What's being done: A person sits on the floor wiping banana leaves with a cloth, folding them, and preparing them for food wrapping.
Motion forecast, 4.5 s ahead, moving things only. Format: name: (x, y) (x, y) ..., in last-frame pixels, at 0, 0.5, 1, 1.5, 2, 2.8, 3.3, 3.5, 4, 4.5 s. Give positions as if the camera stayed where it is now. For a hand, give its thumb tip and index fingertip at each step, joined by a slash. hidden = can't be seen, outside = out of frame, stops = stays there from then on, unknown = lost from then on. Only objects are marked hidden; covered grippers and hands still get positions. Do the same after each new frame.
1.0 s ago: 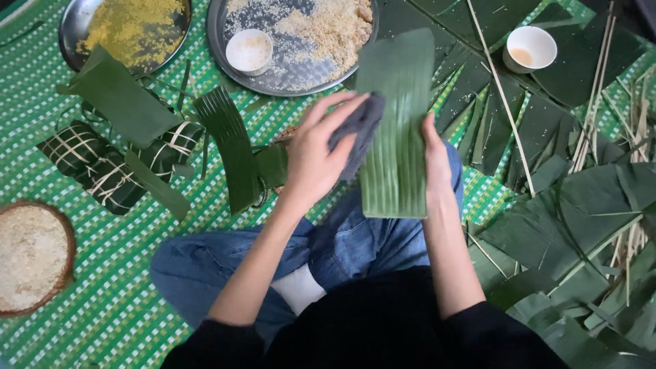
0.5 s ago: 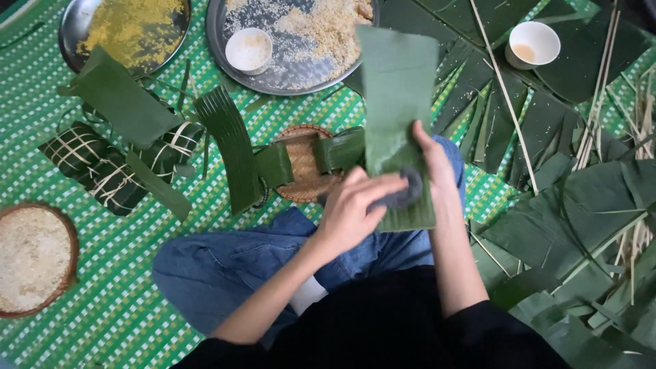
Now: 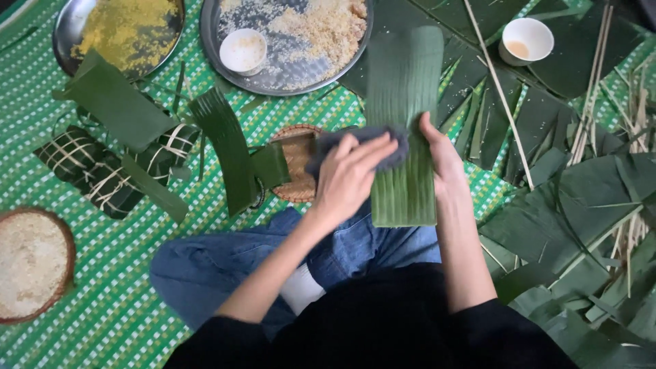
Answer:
cut banana leaf piece: (404, 127) (397, 143) (395, 131) (401, 122) (403, 112) (414, 148) (403, 153) (413, 171) (412, 162) (411, 136)
dark gray cloth: (367, 150) (377, 148) (401, 196) (385, 167) (369, 190) (360, 196) (360, 130) (379, 130) (385, 187) (402, 178)
left hand: (369, 168)/(395, 144) (370, 163)/(386, 130) (383, 204)/(417, 189) (367, 186)/(395, 155) (356, 197)/(367, 162) (384, 163)/(369, 165) (356, 140)/(365, 97) (375, 155)/(397, 112) (384, 223)/(409, 181) (412, 198)/(436, 164)
right hand: (427, 115)/(406, 124) (424, 121)/(402, 125) (414, 112)/(374, 110) (425, 103)/(385, 95) (404, 130)/(387, 123) (499, 111)/(407, 138) (418, 177)/(413, 161) (434, 148)/(412, 147) (428, 125)/(406, 132) (441, 128)/(417, 130)

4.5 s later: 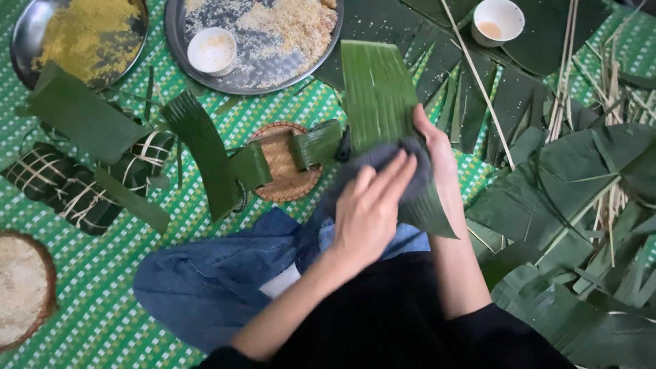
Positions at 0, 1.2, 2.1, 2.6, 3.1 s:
cut banana leaf piece: (390, 128) (382, 117) (373, 126) (403, 117) (424, 157)
dark gray cloth: (381, 174) (393, 147) (403, 176) (376, 131) (372, 142)
left hand: (392, 194)/(414, 158) (389, 170)/(397, 125) (397, 201)/(420, 169) (375, 161)/(393, 120) (362, 166)/(388, 133)
right hand: (419, 119)/(396, 121) (400, 105)/(380, 112) (404, 121)/(395, 119) (414, 126)/(408, 126) (450, 136)/(447, 138)

